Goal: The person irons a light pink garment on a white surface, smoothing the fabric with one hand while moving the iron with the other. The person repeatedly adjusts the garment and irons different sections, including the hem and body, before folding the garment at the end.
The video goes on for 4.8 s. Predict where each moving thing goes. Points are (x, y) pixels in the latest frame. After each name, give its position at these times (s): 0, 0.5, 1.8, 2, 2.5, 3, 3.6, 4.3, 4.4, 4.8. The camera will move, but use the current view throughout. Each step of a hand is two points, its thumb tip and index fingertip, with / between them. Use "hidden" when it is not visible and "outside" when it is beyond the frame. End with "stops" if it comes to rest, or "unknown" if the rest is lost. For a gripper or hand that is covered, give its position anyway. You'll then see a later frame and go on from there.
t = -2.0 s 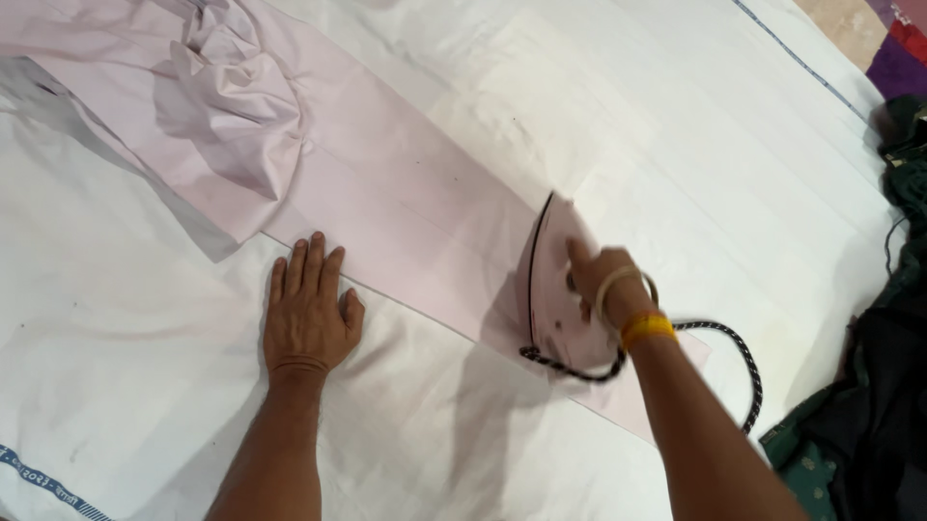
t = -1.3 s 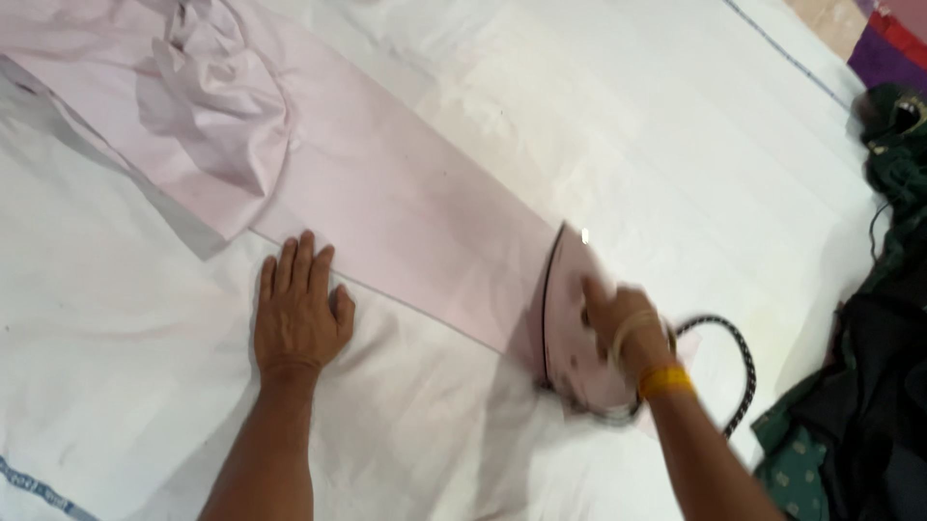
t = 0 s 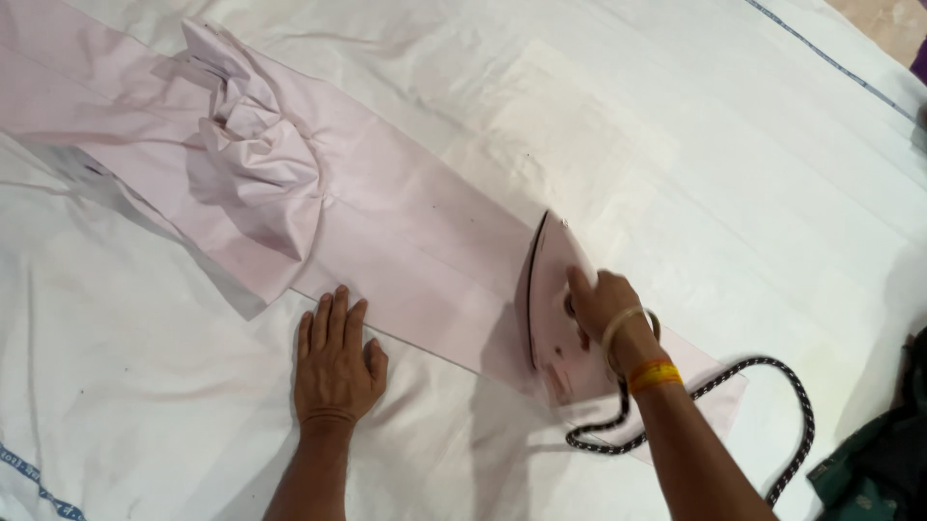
pink and white corded iron: (565, 316) (563, 349) (722, 461) (723, 460) (726, 435) (530, 335) (491, 309) (474, 276) (472, 246) (463, 291)
left hand: (369, 344)/(357, 303) (368, 346)/(356, 304) (415, 371)/(426, 321) (412, 371)/(423, 317) (405, 364)/(416, 309) (393, 366)/(405, 309) (384, 367)/(393, 310) (377, 360)/(385, 306) (378, 359)/(385, 305) (392, 259)/(383, 213)
right hand: (572, 268)/(581, 310) (566, 298)/(576, 337) (755, 406)/(749, 457) (760, 411)/(743, 469) (757, 389)/(745, 431) (515, 302)/(539, 333) (474, 257)/(493, 296) (470, 234)/(486, 262) (470, 200)/(482, 245) (462, 239)/(477, 281)

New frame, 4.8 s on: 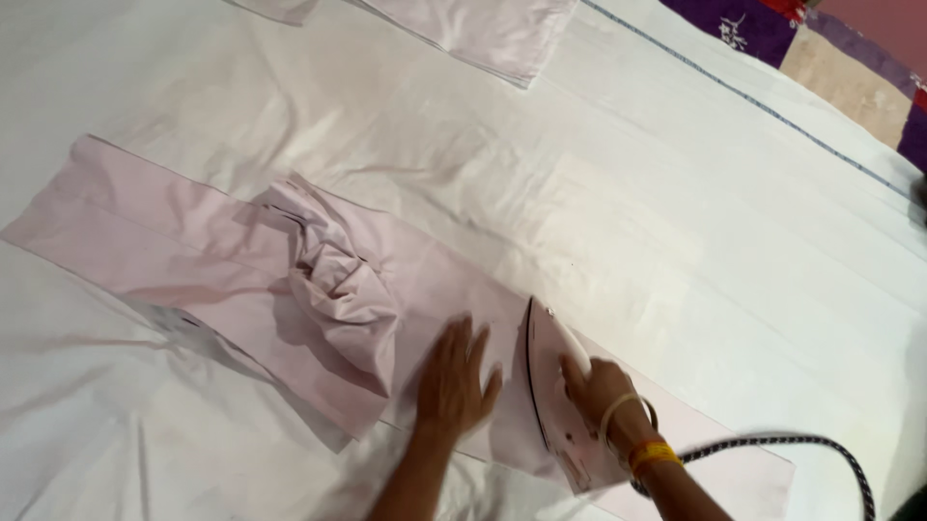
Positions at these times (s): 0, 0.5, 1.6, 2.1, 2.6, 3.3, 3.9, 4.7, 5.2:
pink and white corded iron: (566, 398) (572, 407) (499, 329) (487, 275) (512, 428) (458, 353) (454, 344) (490, 434) (518, 489)
light pink trousers: (384, 318) (361, 307) (328, 292) (350, 295) (362, 341) stops
left hand: (495, 370)/(480, 326) (464, 278)/(440, 230) (418, 285)/(380, 194) (430, 273)/(405, 214) (379, 438)/(370, 392) (383, 437)/(362, 389) (390, 431)/(368, 382) (381, 424)/(362, 380) (362, 414)/(350, 370)
right hand: (561, 349)/(576, 384) (567, 370)/(579, 402) (490, 297)/(517, 327) (479, 232)/(502, 274) (493, 367)/(521, 397) (435, 294)/(466, 323) (438, 300)/(461, 308) (475, 372)/(508, 392) (508, 437)/(545, 454)

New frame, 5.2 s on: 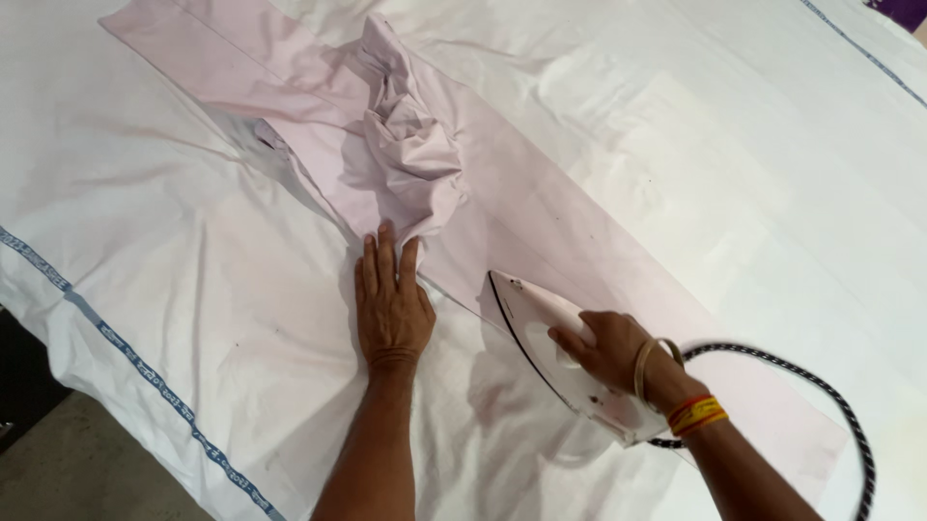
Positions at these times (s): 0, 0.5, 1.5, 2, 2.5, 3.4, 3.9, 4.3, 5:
pink and white corded iron: (571, 359) (545, 305) (557, 268) (557, 265) (639, 117) (693, 126) stops
light pink trousers: (449, 203) (462, 196) (453, 197) (450, 187) (457, 187) (440, 182) (441, 148) (441, 166) (432, 146)
left hand: (413, 284)/(411, 238) (399, 264)/(352, 236) (427, 241)/(428, 236) (412, 211)/(416, 207) (402, 234)/(396, 210) (393, 216)/(394, 206) (401, 207)/(406, 187) (406, 203)/(413, 193) (408, 217)/(410, 213)
right hand: (553, 331)/(583, 356) (516, 276)/(548, 300) (540, 227)/(561, 261) (539, 224)/(560, 260) (662, 123)/(683, 143) (464, 228)/(481, 197) (481, 195)/(492, 193) (462, 226)/(458, 202) (408, 203)/(427, 171)

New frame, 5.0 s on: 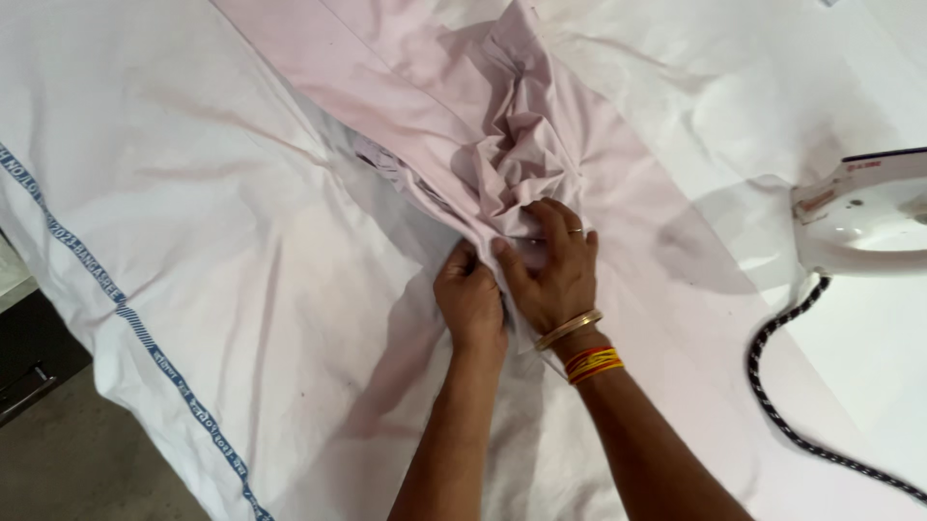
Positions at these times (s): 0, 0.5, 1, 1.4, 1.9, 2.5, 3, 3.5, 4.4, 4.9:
light pink trousers: (558, 195) (553, 210) (555, 215) (558, 213) (559, 213) (560, 214) (556, 217) (554, 217) (553, 224) (548, 225)
left hand: (493, 256)/(497, 252) (473, 266)/(480, 269) (524, 269)/(529, 272) (545, 275)/(550, 276) (551, 274)/(557, 272) (549, 277)/(556, 275) (516, 289)/(526, 285) (491, 270)/(500, 262) (488, 253)/(474, 243) (447, 231)/(453, 233)
right hand: (502, 246)/(531, 211) (558, 224)/(552, 217) (592, 221)/(583, 203) (587, 224)/(576, 212) (577, 226)/(571, 212) (582, 229)/(574, 214) (566, 234)/(571, 218) stops

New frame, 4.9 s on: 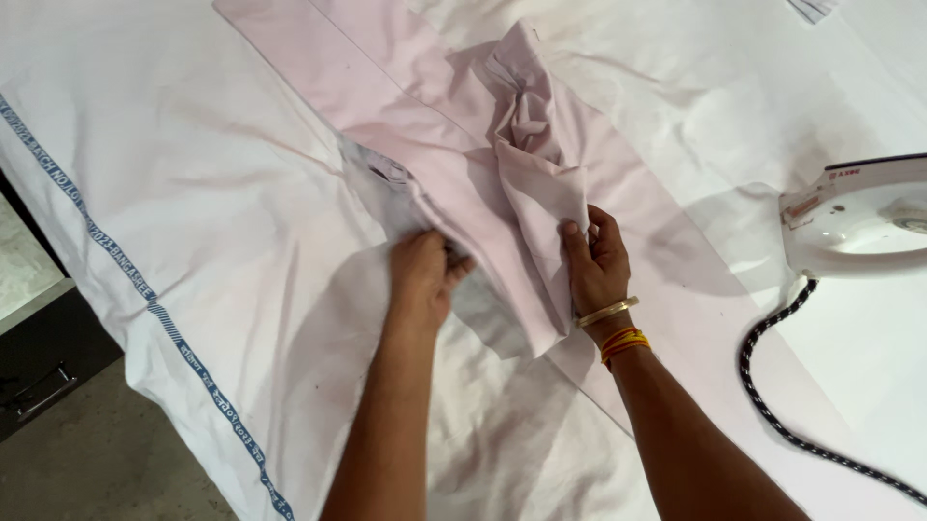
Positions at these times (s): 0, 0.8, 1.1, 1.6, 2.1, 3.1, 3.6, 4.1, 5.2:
pink and white corded iron: (863, 217) (863, 217) (863, 217) (863, 217) (863, 217) (863, 217) (898, 199) (644, 380) (524, 309)
light pink trousers: (550, 217) (543, 227) (560, 222) (562, 218) (576, 221) (568, 242) (568, 242) (587, 221) (556, 187)
left hand: (451, 224)/(457, 226) (502, 299)/(508, 305) (548, 307)/(552, 317) (517, 266)/(496, 285) (502, 239)/(481, 230) (436, 258)/(393, 193) (461, 285)/(466, 238) (507, 238)/(494, 236) (402, 146)/(373, 126)
right hand: (568, 223)/(571, 210) (598, 215)/(572, 204) (606, 244)/(607, 196) (567, 307)/(598, 204) (471, 302)/(506, 244) (515, 407)/(541, 349) (852, 219)/(872, 254) (635, 365)/(651, 361) (495, 284)/(530, 282)

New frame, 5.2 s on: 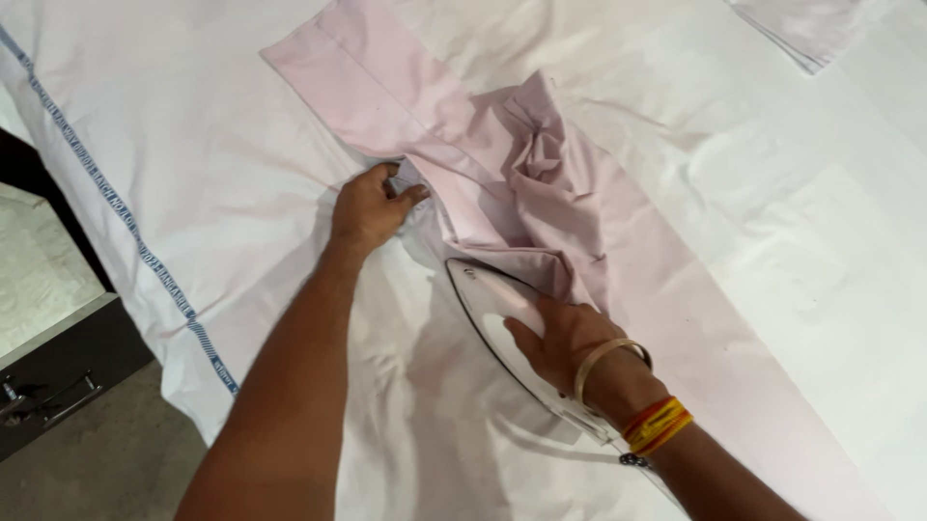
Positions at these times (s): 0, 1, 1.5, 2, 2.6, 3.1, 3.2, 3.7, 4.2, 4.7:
pink and white corded iron: (533, 344) (534, 342) (615, 422) (652, 459) (653, 457) (602, 425) (635, 449) (645, 304) (639, 315) (600, 392)
light pink trousers: (565, 232) (589, 281) stops
left hand: (426, 193)/(402, 176) (383, 242)/(373, 215) (475, 349)/(474, 298) (473, 356)/(468, 301) (467, 354)/(476, 304) (455, 360)/(469, 310) stops
right hand: (505, 320)/(540, 319) (513, 313)/(542, 300) (603, 392)/(623, 378) (617, 428)/(639, 421) (624, 422)/(655, 425) (578, 399)/(612, 399) (609, 425)/(641, 432) (636, 254)/(656, 295) (637, 257)/(650, 302) (611, 336)/(610, 382)

